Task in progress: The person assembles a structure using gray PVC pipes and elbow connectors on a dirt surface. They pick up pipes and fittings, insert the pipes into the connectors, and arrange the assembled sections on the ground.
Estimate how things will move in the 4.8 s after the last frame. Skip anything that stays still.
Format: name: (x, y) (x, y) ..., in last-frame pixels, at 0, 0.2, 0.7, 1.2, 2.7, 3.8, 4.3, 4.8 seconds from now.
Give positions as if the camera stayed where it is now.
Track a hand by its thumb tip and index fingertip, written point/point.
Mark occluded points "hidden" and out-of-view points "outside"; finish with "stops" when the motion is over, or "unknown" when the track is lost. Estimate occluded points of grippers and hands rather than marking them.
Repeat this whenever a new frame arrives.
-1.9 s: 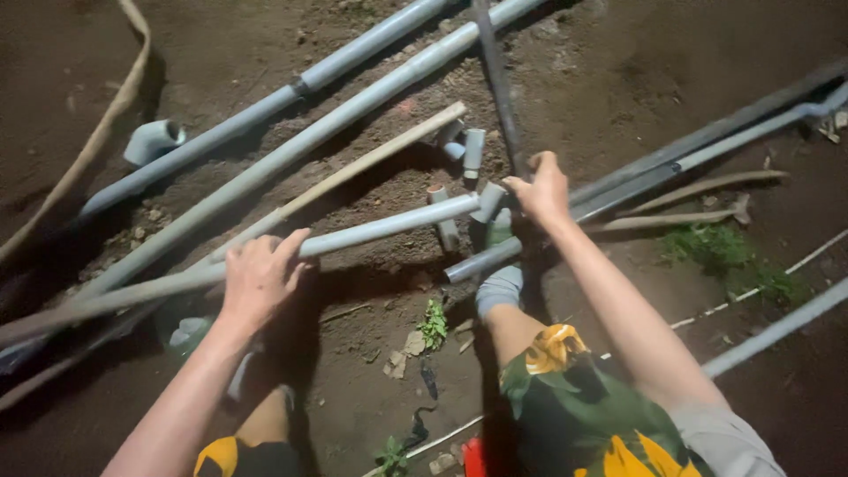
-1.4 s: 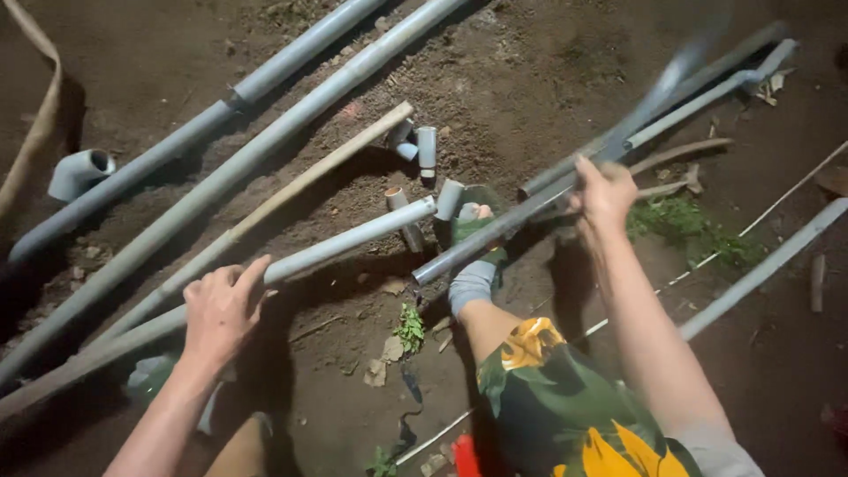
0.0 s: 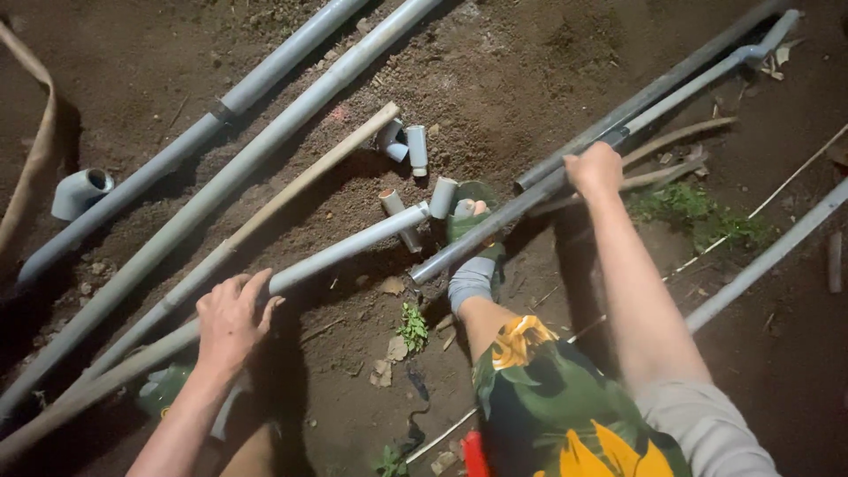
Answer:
long light gray PVC pipe: (205, 326) (200, 330) (200, 329) (198, 329) (21, 309) (75, 313) (84, 313) (90, 314)
long dark gray PVC pipe: (652, 93) (652, 93) (652, 93) (672, 110) outside outside outside outside
joined dark and light gray pipe with bent end: (620, 133) (620, 133) (633, 145) (641, 181) stops
left hand: (277, 305)/(267, 273) (277, 305)/(268, 274) (276, 306)/(266, 276) (277, 307)/(268, 275) (131, 246)/(116, 203) (163, 267)/(145, 227) (174, 270)/(156, 231) (177, 270)/(160, 230)
right hand: (568, 159)/(587, 159) (558, 166)/(576, 160) (578, 174)/(594, 168) (560, 167)/(564, 175) outside (405, 24)/(416, 31) (405, 29)/(417, 38) (410, 34)/(420, 39)

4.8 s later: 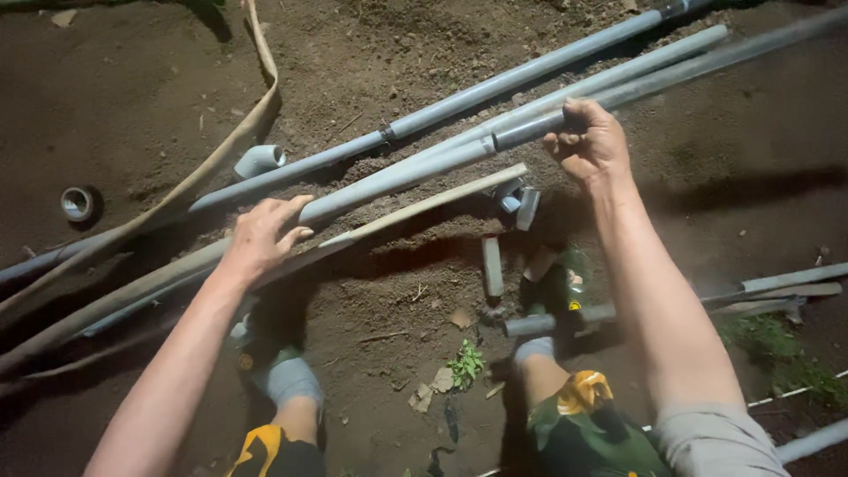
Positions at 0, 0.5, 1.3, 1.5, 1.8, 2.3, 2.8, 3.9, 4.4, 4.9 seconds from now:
long light gray PVC pipe: (238, 244) (240, 246) (242, 248) (243, 248) (247, 248) (250, 248) (245, 253) (261, 231) (248, 239) (248, 239)
long dark gray PVC pipe: (682, 73) (683, 79) (679, 90) (674, 97) (667, 102) (658, 103) (627, 117) (630, 120) (614, 119) (614, 119)
flat tan hose: (189, 183) (189, 183) (189, 183) (189, 183) (189, 183) (189, 183) hidden hidden (208, 168) (173, 196)
left hand: (307, 233)/(309, 198) (311, 236)/(314, 202) (315, 240)/(321, 209) (318, 242)/(325, 213) (324, 244)/(329, 213) (320, 241)/(328, 213) (331, 236)/(336, 206) (327, 207)/(342, 192) (183, 213)/(146, 185) (152, 223)/(166, 197)
right hand: (566, 104)/(572, 110) (566, 112)/(570, 116) (560, 124)/(563, 129) (555, 129)/(559, 136) (547, 135)/(558, 139) (545, 132)/(554, 142) (553, 135)/(556, 145) (565, 135)/(570, 149) (587, 123)/(582, 149) (625, 120)/(615, 147)

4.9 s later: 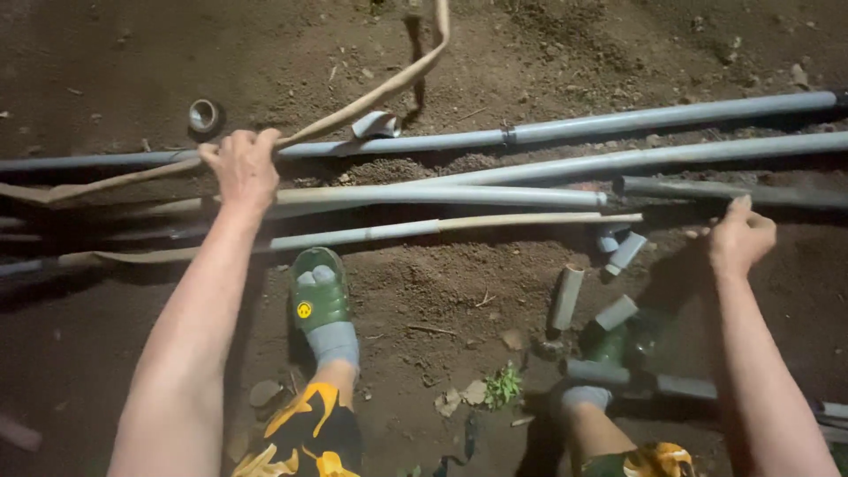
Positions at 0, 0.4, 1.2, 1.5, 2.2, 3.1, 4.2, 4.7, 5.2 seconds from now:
long dark gray PVC pipe: (768, 195) (768, 195) (768, 195) (768, 195) (768, 195) (768, 195) outside outside outside
flat tan hose: (292, 138) (335, 115) (358, 69) stops
gray PVC elbow connector: hidden hidden hidden hidden hidden hidden (477, 178) (544, 245) (563, 271)
left hand: (258, 156)/(278, 137) (329, 109)/(340, 114) (377, 178)/(371, 175) (359, 286)/(350, 264) (292, 345)/(285, 368) (306, 343)/(299, 351) (481, 210)/(478, 172) (558, 266)/(554, 237) (583, 296)/(588, 267)
right hand: (746, 195)/(724, 219) (740, 196)/(732, 210) (725, 204)/(723, 214) (654, 220)/(655, 226) (685, 216)/(678, 224) (708, 206)/(701, 221) (840, 181)/(835, 187) (812, 147)/(795, 171) (783, 150)/(768, 172)

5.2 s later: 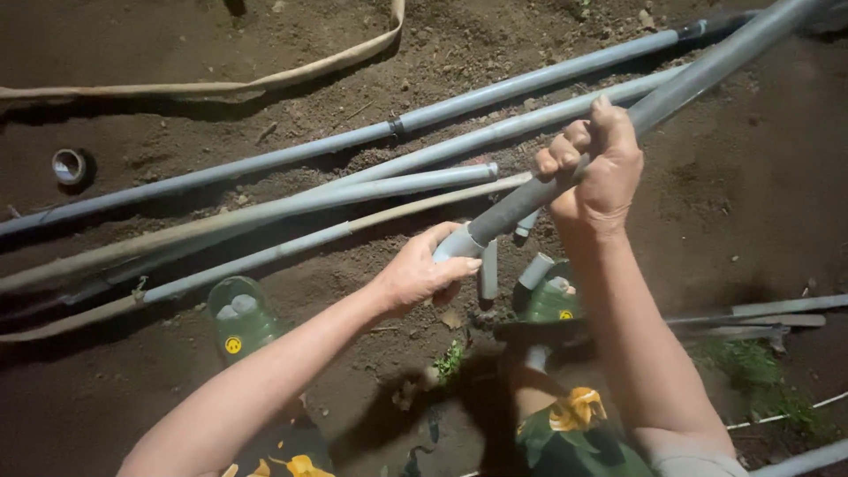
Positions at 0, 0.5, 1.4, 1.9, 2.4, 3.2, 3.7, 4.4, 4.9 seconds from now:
long dark gray PVC pipe: (656, 106) (641, 106) (660, 137) (649, 132) (649, 145) (687, 165) (689, 225) (676, 229) (674, 235)
gray PVC elbow connector: (457, 246) (447, 258) (438, 264) (438, 276) (430, 276) (423, 300) (423, 270) (419, 271) (423, 296)
left hand: (476, 266)/(480, 238) (473, 276)/(467, 247) (451, 287)/(448, 241) (466, 305)/(463, 266) (452, 304)/(447, 261) (424, 321)/(441, 302) (445, 290)/(432, 248) (438, 294)/(441, 256) (460, 327)/(450, 302)
right hand: (601, 98)/(597, 120) (575, 110)/(578, 128) (586, 134)/(597, 149) (568, 141)/(582, 156) (554, 149)/(565, 170) (679, 123)/(678, 137) (766, 229)/(751, 230) (754, 176)/(736, 206) (778, 197)/(756, 204)

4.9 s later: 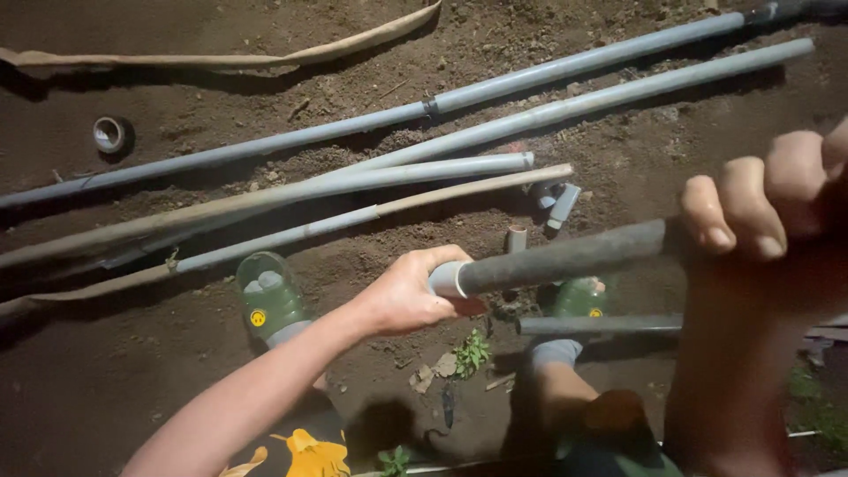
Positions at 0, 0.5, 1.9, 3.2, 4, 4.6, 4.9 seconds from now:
long dark gray PVC pipe: (742, 228) (755, 283) (651, 160) (622, 162) (630, 159) (618, 159) (625, 161)
gray PVC elbow connector: (447, 280) (451, 288) (428, 240) (417, 244) (418, 250) stops
left hand: (482, 313)/(474, 287) (467, 310)/(474, 287) (456, 267)/(441, 238) (424, 263)/(422, 220) (439, 270)/(424, 223) (428, 264)/(424, 228) (428, 264)/(427, 230)
right hand: outside/(834, 200) outside/(826, 288) (590, 163)/(567, 181) (506, 219)/(496, 197) (507, 219)/(496, 202) (501, 215)/(485, 202) (502, 220)/(481, 204)

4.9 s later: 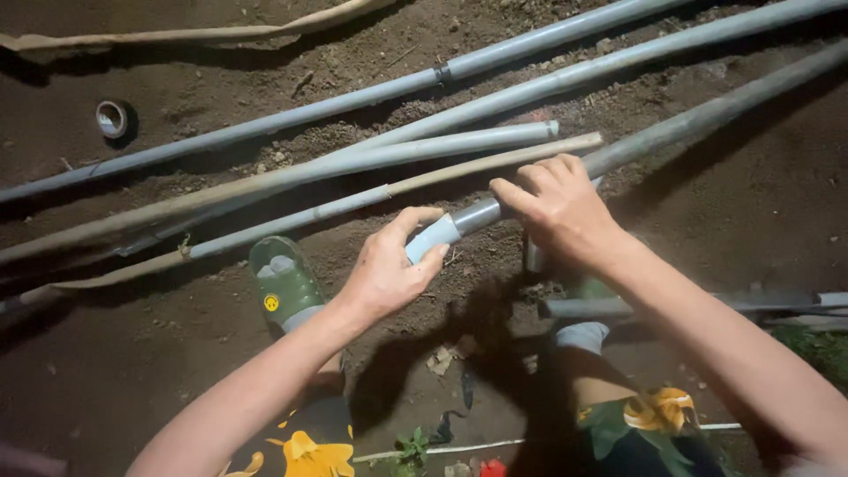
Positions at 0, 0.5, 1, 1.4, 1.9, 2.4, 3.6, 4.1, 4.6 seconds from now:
long dark gray PVC pipe: (669, 131) (663, 235) (683, 309) (687, 261) (747, 139) (740, 228) stops
gray PVC elbow connector: (432, 238) (422, 251) (453, 277) (420, 233) (414, 224) (413, 226) (419, 226) (436, 230) (429, 232)
short gray PVC pipe piece: (534, 250) (534, 250) (534, 250) (534, 250) (534, 250) (534, 250) (540, 238) (520, 194) (501, 204)
left hand: (443, 252)/(441, 214) (440, 265)/(442, 225) (449, 301)/(457, 265) (434, 244)/(425, 215) (422, 230)/(410, 214) (422, 232)/(412, 214) (429, 232)/(417, 216) (438, 240)/(432, 216) (443, 240)/(439, 214)
right hand: (523, 200)/(500, 184) (518, 247)/(489, 220) (537, 292)/(499, 256) (536, 258)/(510, 235) (599, 182)/(591, 169) (620, 152)/(628, 139) (529, 215)/(556, 211) (560, 186)/(573, 176) (554, 224)/(541, 202)

